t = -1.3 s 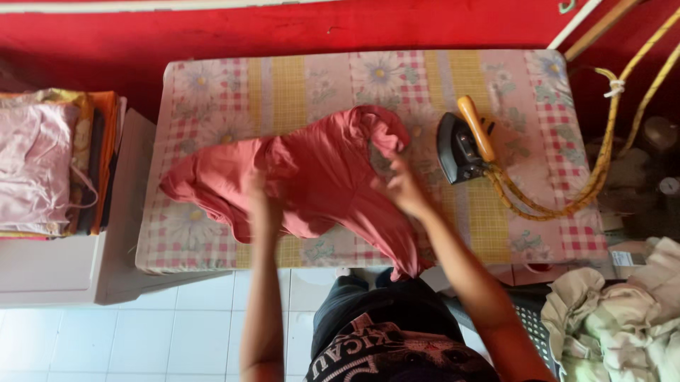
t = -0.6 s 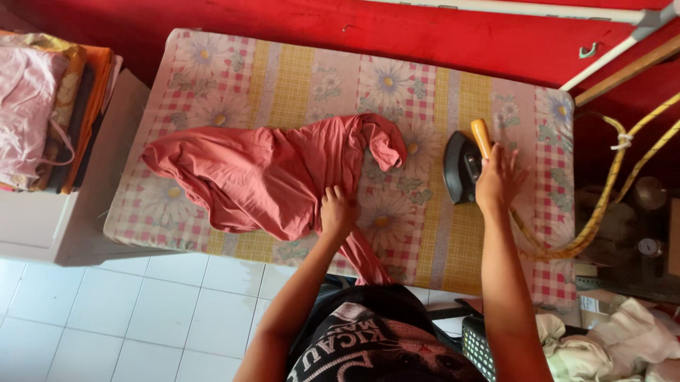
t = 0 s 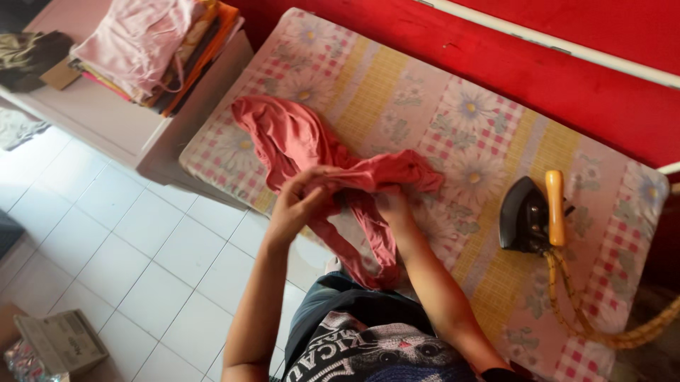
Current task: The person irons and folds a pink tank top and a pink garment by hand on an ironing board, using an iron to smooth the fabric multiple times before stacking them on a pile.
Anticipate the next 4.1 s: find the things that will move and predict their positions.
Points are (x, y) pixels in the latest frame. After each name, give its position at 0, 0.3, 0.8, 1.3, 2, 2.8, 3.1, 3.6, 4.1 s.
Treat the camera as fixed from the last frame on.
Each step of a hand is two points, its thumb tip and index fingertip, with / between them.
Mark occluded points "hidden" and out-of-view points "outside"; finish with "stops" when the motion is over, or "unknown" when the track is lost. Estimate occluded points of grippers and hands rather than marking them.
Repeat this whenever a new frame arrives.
coral pink long-sleeved garment: (324, 170) (326, 162) (347, 156) (379, 188) (236, 326) (236, 341) (247, 326) (226, 314) (232, 332)
left hand: (330, 188)/(339, 164) (244, 164)/(243, 151) (269, 133)/(273, 126) (311, 200)/(316, 184) outside/(140, 378) outside outside/(193, 381) outside outside/(153, 353)
right hand: (380, 177)/(378, 164) (423, 144)/(405, 136) (467, 194)/(473, 182) (431, 255)/(430, 243) (303, 279)/(286, 279) (255, 253)/(249, 262) (272, 268)/(273, 265) (273, 251)/(268, 250) (257, 248)/(255, 251)

